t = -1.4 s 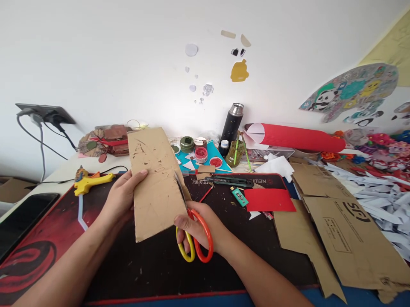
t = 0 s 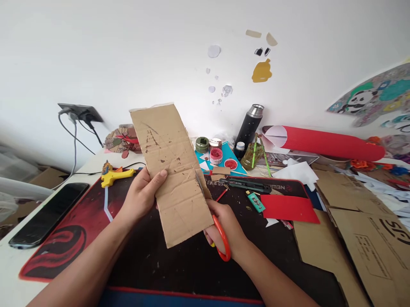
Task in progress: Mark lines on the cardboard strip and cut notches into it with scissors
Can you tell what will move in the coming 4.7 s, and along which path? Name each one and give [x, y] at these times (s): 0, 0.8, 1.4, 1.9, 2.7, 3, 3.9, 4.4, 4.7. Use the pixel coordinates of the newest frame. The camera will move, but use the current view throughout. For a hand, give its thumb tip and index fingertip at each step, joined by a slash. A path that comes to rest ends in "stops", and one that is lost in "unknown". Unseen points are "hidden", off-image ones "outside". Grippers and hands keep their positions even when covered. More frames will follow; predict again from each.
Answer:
marked brown cardboard strip: [172, 173] [171, 173] [169, 174] [171, 174] [174, 178] [174, 178] [173, 177] [178, 182] [180, 183]
left hand: [167, 170]/[167, 167] [169, 167]/[166, 165] [168, 167]/[165, 165] [168, 167]/[166, 166] [172, 171]/[169, 168] [172, 171]/[168, 168] [171, 171]/[168, 169] [177, 176]/[172, 173] [175, 173]/[173, 171]
right hand: [198, 224]/[199, 222] [198, 220]/[199, 223] [197, 222]/[198, 227] [195, 225]/[196, 224] [201, 223]/[195, 221] [201, 225]/[195, 223] [199, 223]/[195, 223] [197, 219]/[191, 217] [198, 215]/[192, 215]

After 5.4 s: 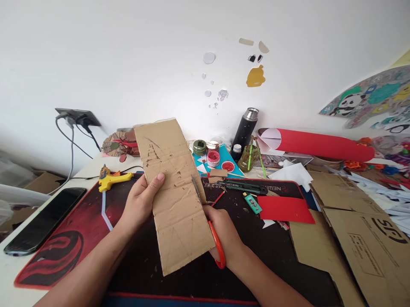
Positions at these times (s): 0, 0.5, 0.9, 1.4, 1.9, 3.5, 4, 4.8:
right hand: [191, 229]/[186, 223] [189, 221]/[185, 225] [193, 221]/[187, 225] [195, 229]/[187, 225] [193, 227]/[187, 223] [195, 227]/[189, 222] [193, 223]/[187, 221] [202, 223]/[194, 228]

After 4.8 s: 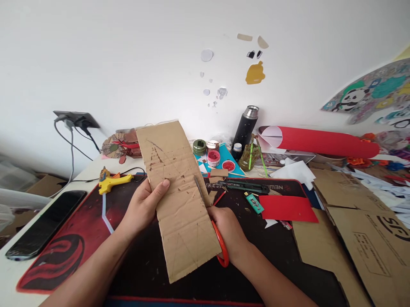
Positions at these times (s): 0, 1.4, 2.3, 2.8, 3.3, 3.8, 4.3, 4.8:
marked brown cardboard strip: [177, 194] [171, 197] [129, 173] [168, 196] [167, 208] [176, 219] [160, 191] [160, 194]
scissors with red and yellow handles: [212, 222] [209, 222] [208, 215] [218, 209] [217, 210] [219, 206] [224, 203] [210, 218]
left hand: [173, 178]/[173, 177] [162, 172]/[162, 173] [113, 157]/[114, 157] [158, 169]/[157, 170] [162, 176]/[164, 176] [176, 188]/[180, 184] [145, 165]/[142, 167] [145, 166]/[143, 168]
right hand: [203, 224]/[195, 229] [201, 224]/[195, 231] [195, 214]/[195, 218] [199, 205]/[199, 202] [198, 209]/[202, 211] [201, 202]/[203, 201] [208, 197]/[208, 201] [193, 221]/[190, 221]

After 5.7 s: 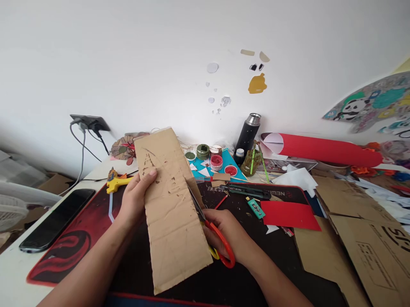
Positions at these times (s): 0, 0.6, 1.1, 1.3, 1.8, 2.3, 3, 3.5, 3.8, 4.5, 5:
marked brown cardboard strip: [170, 202] [169, 201] [166, 203] [170, 202] [183, 211] [186, 211] [187, 211] [185, 211] [183, 209] [191, 216] [191, 216]
scissors with red and yellow handles: [206, 223] [204, 225] [203, 226] [209, 222] [212, 221] [214, 222] [215, 223] [213, 225] [213, 226] [217, 223] [217, 224]
left hand: [160, 170]/[157, 172] [157, 168]/[156, 171] [156, 168]/[155, 172] [160, 169]/[157, 172] [175, 180]/[172, 180] [178, 181]/[174, 180] [178, 181]/[173, 184] [177, 181]/[173, 184] [175, 181]/[173, 183] [181, 185]/[178, 187] [182, 186]/[179, 186]
right hand: [187, 234]/[184, 230] [190, 242]/[182, 233] [195, 239]/[185, 234] [192, 223]/[194, 231] [195, 220]/[190, 222] [204, 212]/[201, 224] [203, 224]/[196, 225] [202, 225]/[196, 227] [201, 226]/[196, 228] [203, 219]/[192, 215] [202, 219]/[195, 221]

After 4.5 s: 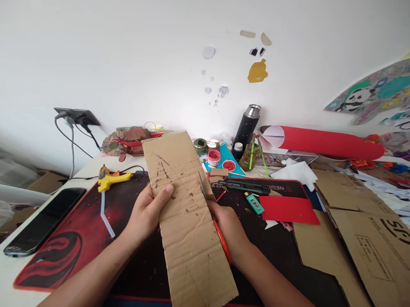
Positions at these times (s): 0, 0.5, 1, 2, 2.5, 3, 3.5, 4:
marked brown cardboard strip: [187, 215] [187, 215] [186, 215] [181, 220] [181, 220] [178, 221] [179, 220] [181, 224]
left hand: [176, 183]/[173, 184] [176, 184]/[174, 184] [175, 184]/[173, 186] [165, 175]/[167, 177] [166, 175]/[166, 177] [163, 176]/[166, 175] [165, 176]/[166, 177] [168, 181]/[167, 188]
right hand: [200, 217]/[188, 213] [200, 216]/[192, 219] [197, 222]/[190, 220] [195, 215]/[190, 225] [195, 224]/[191, 227] [194, 225]/[187, 227] [196, 221]/[190, 228] [194, 225]/[188, 224]

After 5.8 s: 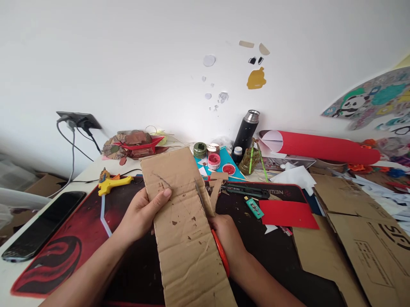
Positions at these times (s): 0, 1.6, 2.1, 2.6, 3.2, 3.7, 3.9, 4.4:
marked brown cardboard strip: [184, 230] [179, 236] [180, 233] [185, 235] [182, 238] [183, 234] [182, 233] [165, 214]
left hand: [174, 189]/[173, 192] [172, 189]/[170, 189] [170, 190]/[172, 192] [177, 192]/[173, 200] [175, 192]/[176, 190] [176, 189]/[178, 188] [174, 187]/[176, 187] [136, 167]/[137, 168]
right hand: [197, 229]/[189, 236] [191, 229]/[186, 246] [199, 232]/[192, 240] [199, 229]/[193, 237] [194, 230]/[186, 237] [195, 225]/[188, 234] [194, 227]/[188, 234] unknown

